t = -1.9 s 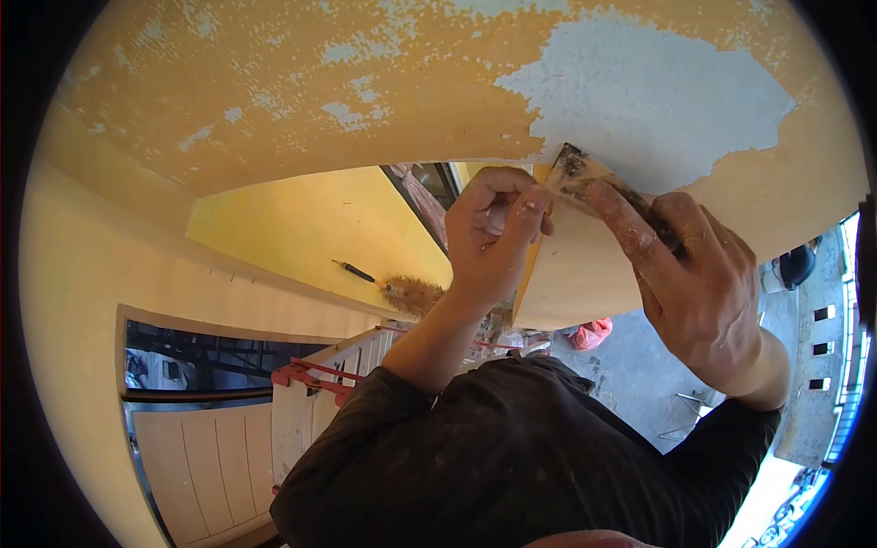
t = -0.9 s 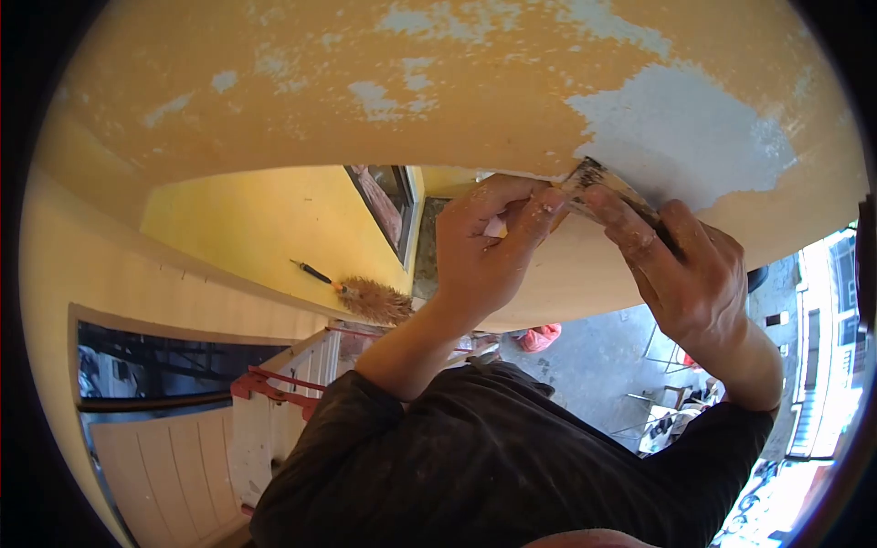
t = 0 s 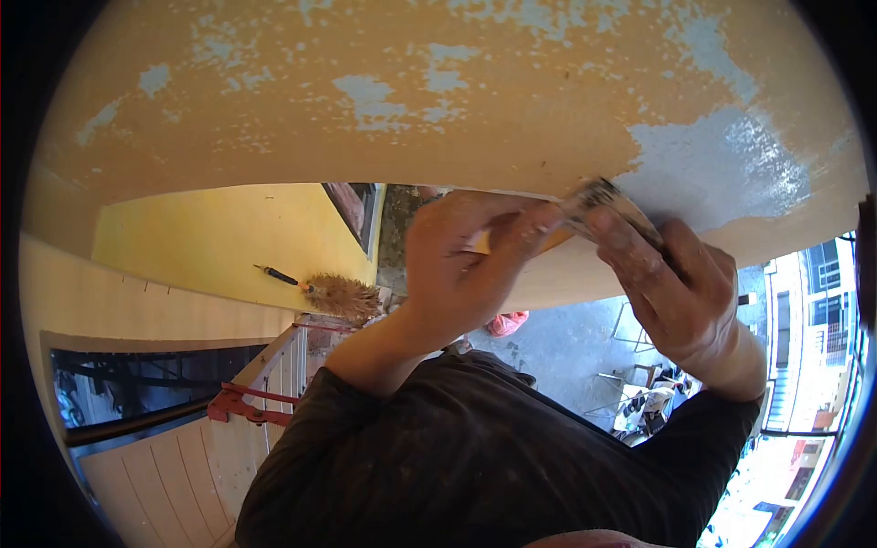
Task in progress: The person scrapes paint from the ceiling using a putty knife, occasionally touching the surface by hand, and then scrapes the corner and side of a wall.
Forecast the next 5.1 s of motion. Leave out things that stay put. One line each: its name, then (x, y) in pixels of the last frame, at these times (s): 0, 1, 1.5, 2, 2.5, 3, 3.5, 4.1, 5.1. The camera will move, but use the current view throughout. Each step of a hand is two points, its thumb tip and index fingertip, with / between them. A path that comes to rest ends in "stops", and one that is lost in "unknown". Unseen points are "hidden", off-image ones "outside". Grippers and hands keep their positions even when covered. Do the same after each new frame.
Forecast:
putty knife with wooden handle: (633, 219) (618, 226) (632, 239) (622, 231) (634, 243) (627, 239) (642, 253) (619, 244) (628, 246)
left hand: (544, 226)/(538, 212) (532, 229)/(532, 220) (544, 229)/(537, 220) (540, 229)/(530, 216) (554, 229)/(550, 218) (528, 233)/(524, 229) (568, 260)/(566, 235) (554, 229)/(553, 226) (564, 237)/(564, 230)
right hand: (624, 258)/(605, 210) (627, 273)/(606, 227) (631, 288)/(613, 232) (621, 275)/(602, 230) (634, 284)/(616, 234) (612, 275)/(607, 231) (651, 275)/(655, 280) (630, 261)/(645, 278) (637, 269)/(643, 276)

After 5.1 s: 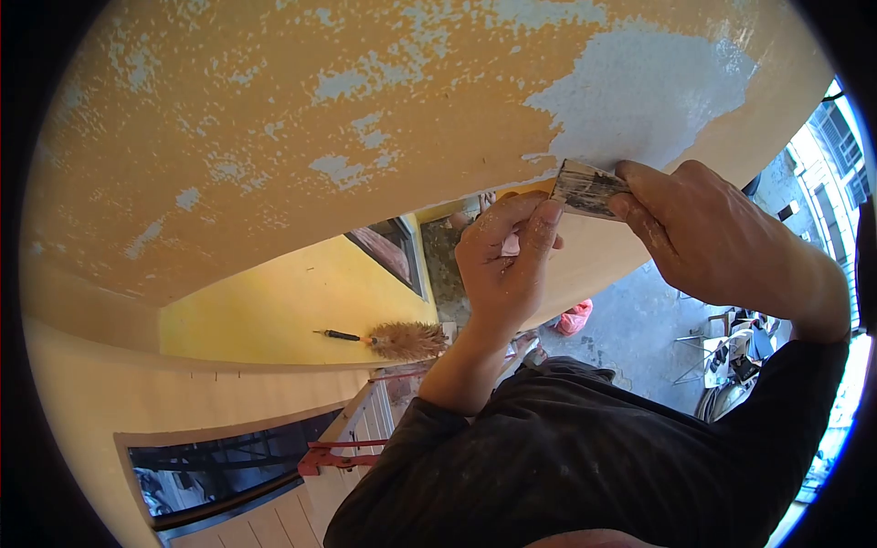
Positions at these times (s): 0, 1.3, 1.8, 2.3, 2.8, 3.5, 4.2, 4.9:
putty knife with wooden handle: (611, 195) (600, 199) (603, 199) (594, 197) (551, 201) (575, 321) (632, 280) (632, 221)
left hand: (551, 209)/(551, 204) (532, 210)/(533, 198) (531, 207)/(534, 198) (530, 203)/(534, 196) (490, 209)/(498, 201) (512, 309)/(496, 299) (533, 257)/(559, 261) (556, 196)/(556, 204)
right hand: (626, 211)/(640, 217) (611, 216)/(622, 214) (611, 215)/(620, 213) (606, 213)/(615, 210) (586, 237)/(595, 229) (582, 327)/(571, 325) (698, 321)/(675, 244) (723, 275)/(690, 268)

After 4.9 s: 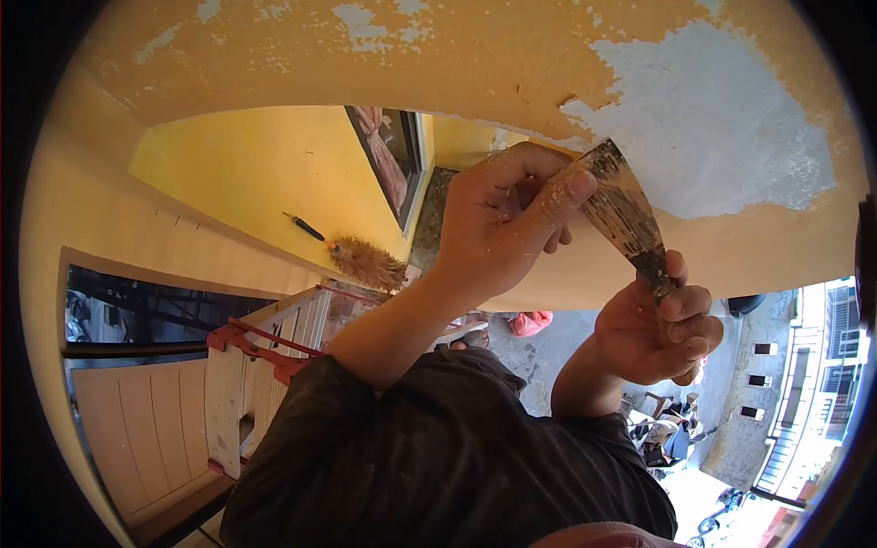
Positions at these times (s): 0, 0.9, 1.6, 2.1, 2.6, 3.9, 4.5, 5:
putty knife with wooden handle: (644, 249) (637, 243) (628, 247) (624, 256) (619, 258) (631, 256) (617, 246) (621, 252)
left hand: (581, 178)/(576, 188) (565, 169)/(572, 185) (557, 170)/(567, 181) (559, 171)/(567, 183) (559, 169)/(565, 182) (558, 163)/(563, 171) (544, 161)/(552, 168) (550, 157)/(557, 168)
right hand: (701, 358)/(673, 331) (690, 333)/(661, 315) (680, 340)/(650, 322) (674, 348)/(645, 323) (664, 353)/(637, 325) (611, 242)/(627, 217) (602, 234)/(623, 209) (600, 234)/(622, 211)

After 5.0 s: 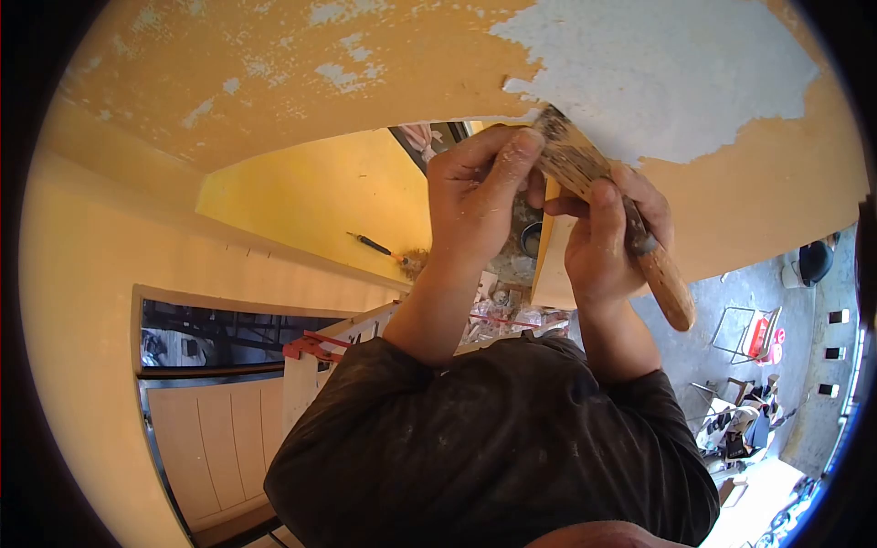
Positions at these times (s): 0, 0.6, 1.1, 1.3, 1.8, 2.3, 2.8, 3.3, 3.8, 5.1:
putty knife with wooden handle: (619, 208) (625, 217) (616, 216) (617, 217) (609, 218) (623, 201) (625, 191) stops
left hand: (525, 134)/(544, 143) (529, 140)/(547, 148) (525, 137)/(541, 143) (520, 137)/(537, 143) (518, 134)/(533, 139) (531, 125)/(545, 142) (553, 146)/(567, 150) (544, 141)/(539, 152) (532, 129)/(535, 150) (528, 119)/(542, 144)
right hand: (597, 195)/(610, 168) (595, 199)/(609, 174) (594, 195)/(603, 173) (590, 192)/(601, 172) (580, 195)/(598, 177) (609, 194)/(624, 161) (614, 197)/(635, 164) (613, 184)/(641, 159) (609, 171)/(623, 133) (608, 150)/(613, 113)

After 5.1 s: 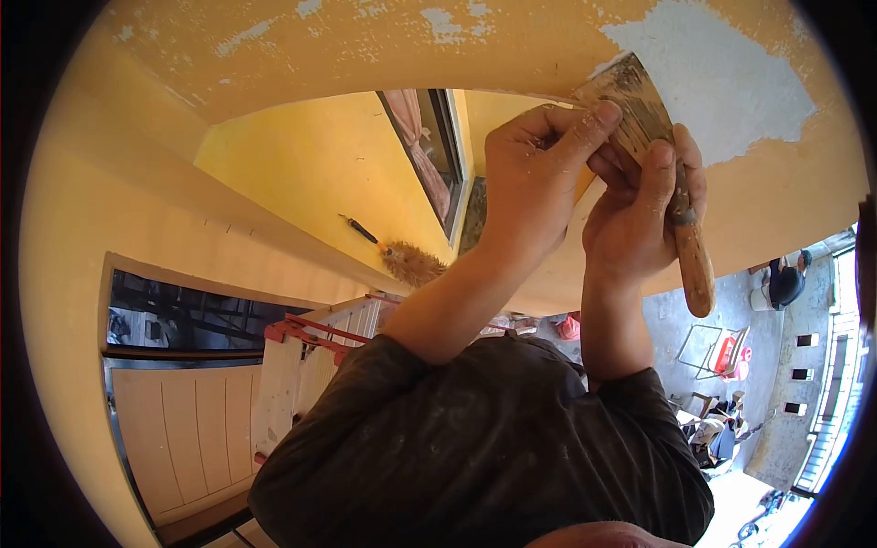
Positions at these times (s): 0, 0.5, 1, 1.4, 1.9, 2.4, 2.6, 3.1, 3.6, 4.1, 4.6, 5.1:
putty knife with wooden handle: (667, 181) (668, 169) (597, 263) (642, 271) (689, 217) (686, 186) (692, 188) (700, 184) (688, 171) (688, 165) (671, 155) (676, 171)
left hand: (601, 108)/(605, 133) (591, 91)/(598, 115) (500, 262)/(483, 251) (557, 255)/(554, 244) (613, 221)/(607, 178) (604, 148)/(606, 141) (610, 149)/(609, 148) (621, 160)/(616, 156) (604, 147)/(604, 145) (615, 142)/(608, 138) (603, 145)/(597, 144) (611, 147)/(606, 133)
right hand: (662, 145)/(660, 118) (654, 133)/(654, 107) (585, 242)/(578, 228) (640, 251)/(622, 223) (689, 194)/(681, 154) (692, 183)/(674, 142) (727, 227)/(719, 148) (816, 299)/(759, 277) (785, 275)/(740, 271) (805, 245)/(739, 236) (793, 213)/(735, 225) (774, 230)/(725, 239)

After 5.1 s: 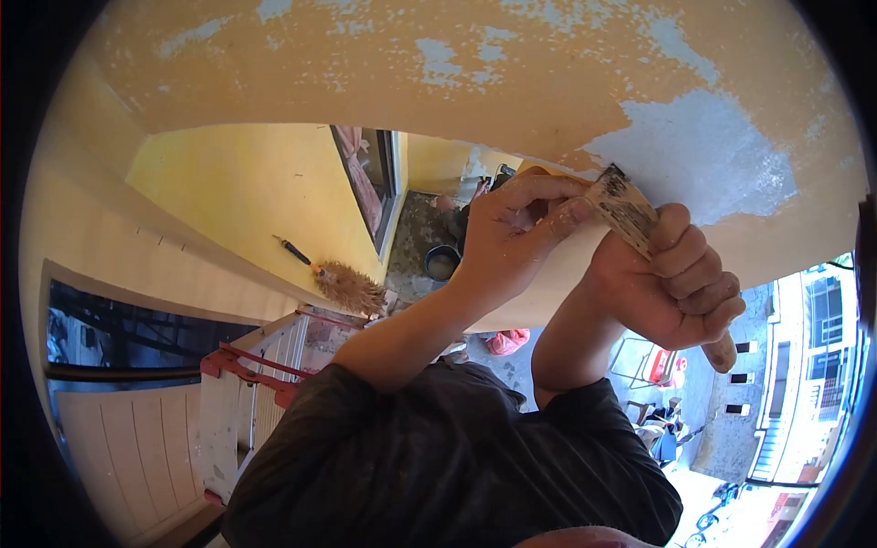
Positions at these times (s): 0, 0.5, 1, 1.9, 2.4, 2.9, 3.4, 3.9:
putty knife with wooden handle: (650, 244) (647, 245) (644, 247) (640, 254) (612, 271) (530, 278) (606, 260) (638, 228)
left hand: (584, 211)/(580, 194) (579, 218)/(578, 209) (578, 225)/(578, 211) (567, 223)/(566, 207) (523, 222)/(520, 217) (470, 206)/(474, 194) (550, 234)/(557, 197) (573, 208)/(568, 196)
right hand: (737, 307)/(688, 309) (745, 299)/(693, 305) (737, 306)/(688, 311) (734, 315)/(684, 318) (698, 303)/(648, 304) (597, 336)/(561, 263) (597, 283)/(626, 235) (651, 260)/(659, 212)

